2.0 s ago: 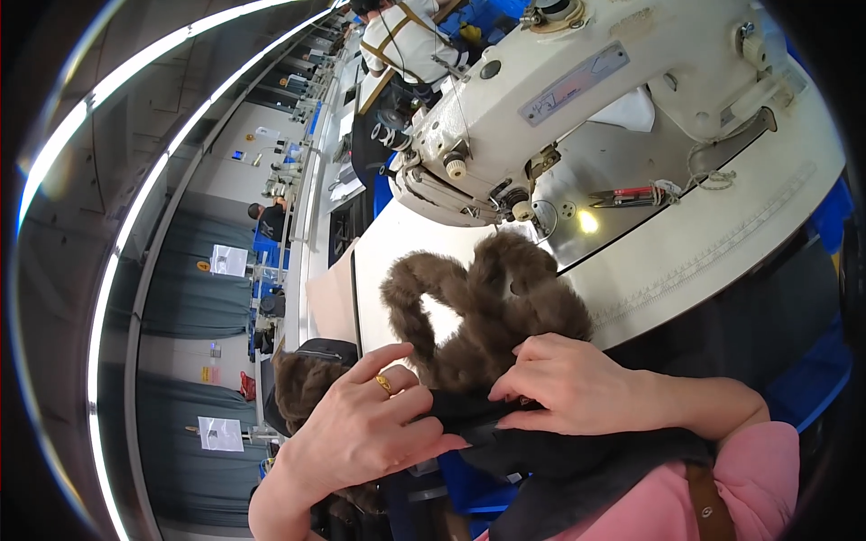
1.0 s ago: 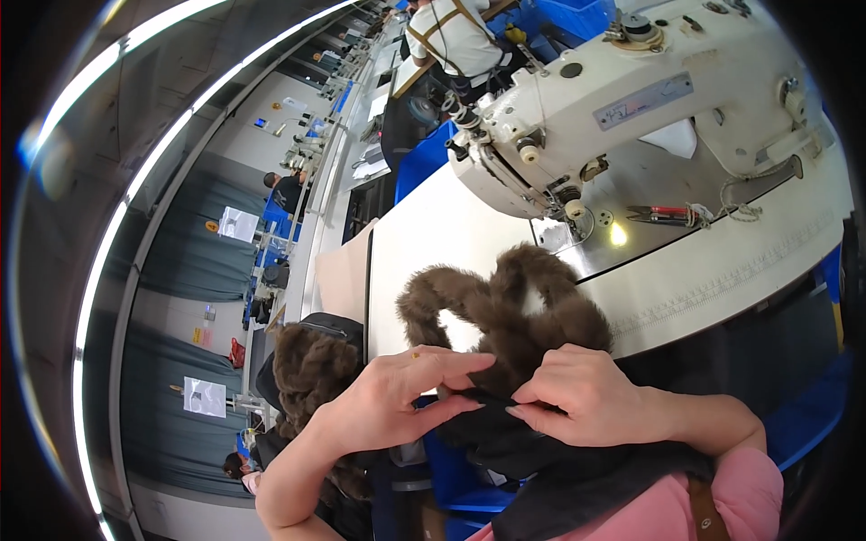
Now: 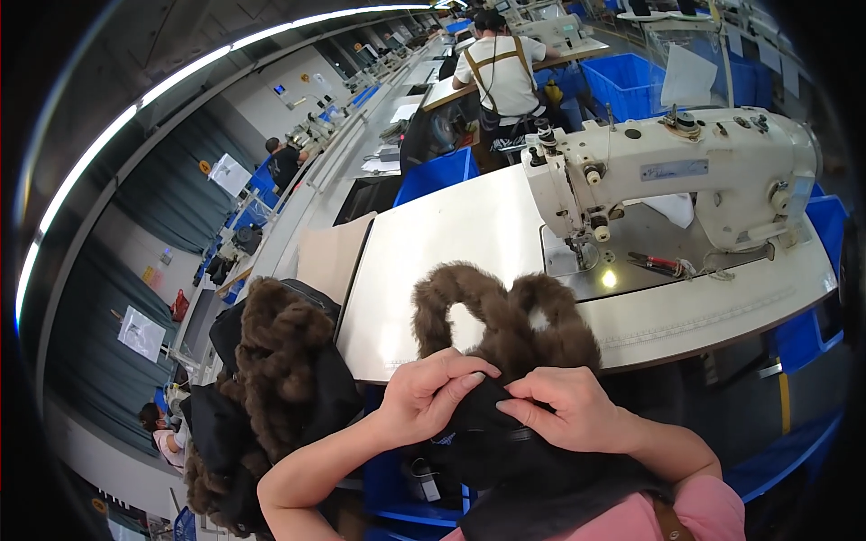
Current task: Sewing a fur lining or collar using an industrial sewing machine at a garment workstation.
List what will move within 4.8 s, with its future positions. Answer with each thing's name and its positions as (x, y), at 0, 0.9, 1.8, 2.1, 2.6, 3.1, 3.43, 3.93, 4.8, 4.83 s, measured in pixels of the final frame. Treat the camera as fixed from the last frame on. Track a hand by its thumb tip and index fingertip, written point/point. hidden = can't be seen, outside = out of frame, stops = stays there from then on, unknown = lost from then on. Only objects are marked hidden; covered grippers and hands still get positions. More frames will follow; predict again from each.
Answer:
black fabric bag with brown fur handles: (503, 381) (516, 384) (514, 385) (521, 381) (504, 383) (505, 392) (499, 398) (487, 403) (516, 383) (518, 378)
left hand: (478, 377)/(492, 368) (492, 409)/(502, 386) (464, 388)/(475, 373) (494, 424)/(463, 377) (422, 425)/(422, 420) (493, 415)/(495, 410) (492, 438)/(495, 415) (461, 419)/(472, 415) (557, 290)/(559, 290) (559, 290)/(561, 292)
right hand: (503, 413)/(513, 400) (513, 424)/(519, 409) (543, 390)/(553, 384) (574, 371)/(585, 366) (571, 377)/(586, 373) (513, 424)/(529, 409) (512, 441)/(520, 430) (509, 445)/(523, 432) (552, 333)/(555, 368) (559, 331)/(561, 366)

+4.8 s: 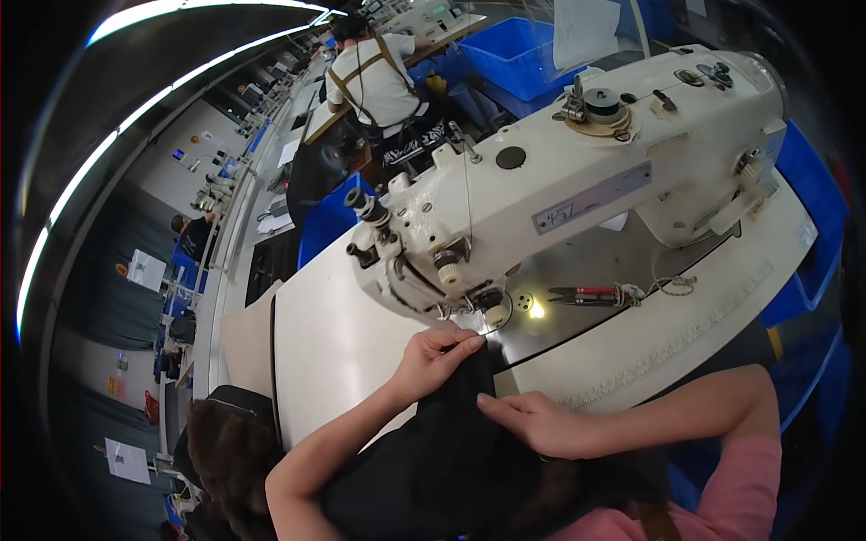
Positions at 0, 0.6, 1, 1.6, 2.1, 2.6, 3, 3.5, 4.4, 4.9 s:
black fabric bag with brown fur handles: (453, 460) (466, 441) (454, 439) (466, 427) (482, 433) (483, 424) (483, 425) (488, 427) (486, 429) (472, 457)
left hand: (479, 345)/(483, 342) (471, 354)/(475, 342) (434, 356)/(440, 343) (405, 358)/(417, 334) (487, 372)/(480, 356) (508, 356)/(501, 327) (502, 355)/(499, 329) (502, 355)/(499, 331) (497, 355)/(497, 331) (471, 409)/(468, 410)
right hand: (484, 406)/(499, 434) (528, 403)/(509, 381) (521, 387)/(511, 367) (522, 380)/(514, 363) (526, 371)/(512, 358) (534, 263)/(532, 294) (525, 279)/(534, 312) (538, 334)/(541, 325) (535, 339)/(523, 322) (524, 437)/(530, 420)

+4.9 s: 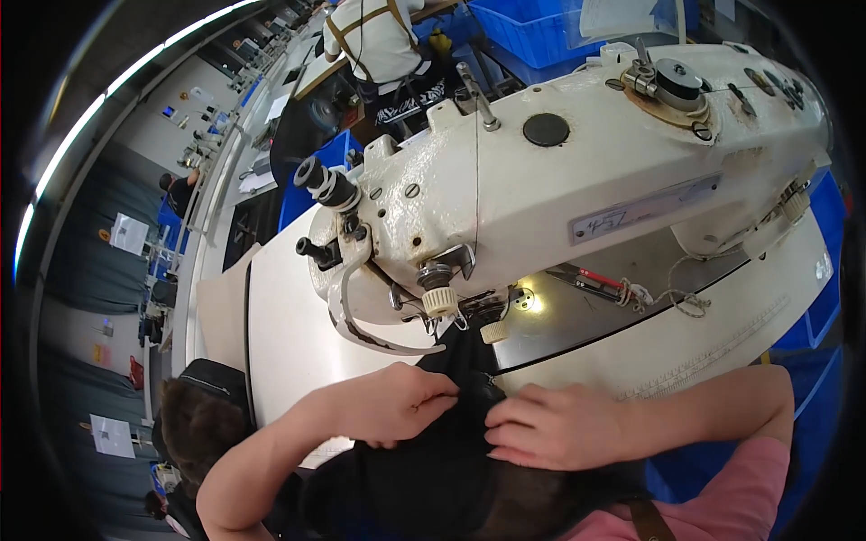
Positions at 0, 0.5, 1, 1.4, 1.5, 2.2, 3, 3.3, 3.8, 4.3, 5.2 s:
black fabric bag with brown fur handles: (447, 467) (433, 449) (435, 436) (434, 442) (432, 448) (384, 405) (405, 425) (403, 422) (410, 426) (414, 427) (435, 435)
left hand: (448, 413)/(445, 410) (472, 373)/(477, 365) (443, 339)/(455, 356) (434, 379)/(447, 359) (438, 388)/(447, 365) (421, 368)/(433, 360) (418, 369)/(439, 346) (414, 371)/(440, 351) (409, 370)/(435, 347) (411, 369)/(436, 347) (459, 376)/(487, 356)
right hand: (503, 452)/(512, 434) (513, 451)/(505, 431) (481, 376)/(475, 391) (468, 387)/(457, 388) (462, 394)/(463, 390) (428, 397)/(436, 386) (451, 363)/(443, 374) (448, 369)/(440, 373) (446, 370)/(440, 385) (448, 371)/(446, 373) (495, 404)/(498, 417)

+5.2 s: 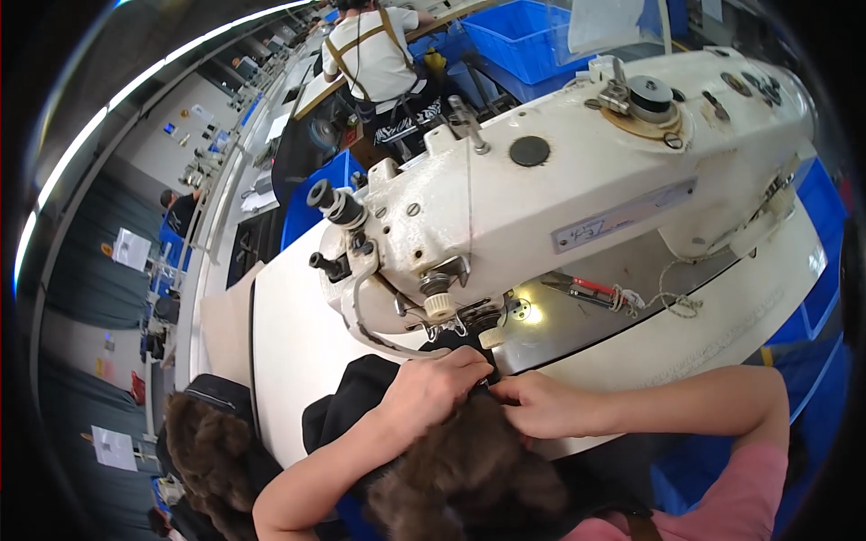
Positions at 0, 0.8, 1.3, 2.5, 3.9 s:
black fabric bag with brown fur handles: (440, 446) (455, 441) (467, 442) (448, 435) (458, 435)
left hand: (461, 388)/(487, 368) (487, 400)/(501, 365) (478, 386)/(491, 362) (449, 384)/(453, 355) (453, 368)/(458, 355)
right hand: (497, 414)/(500, 427) (532, 364)/(511, 355) (528, 363)/(526, 354) (507, 372)/(505, 360) (526, 366)/(508, 347)

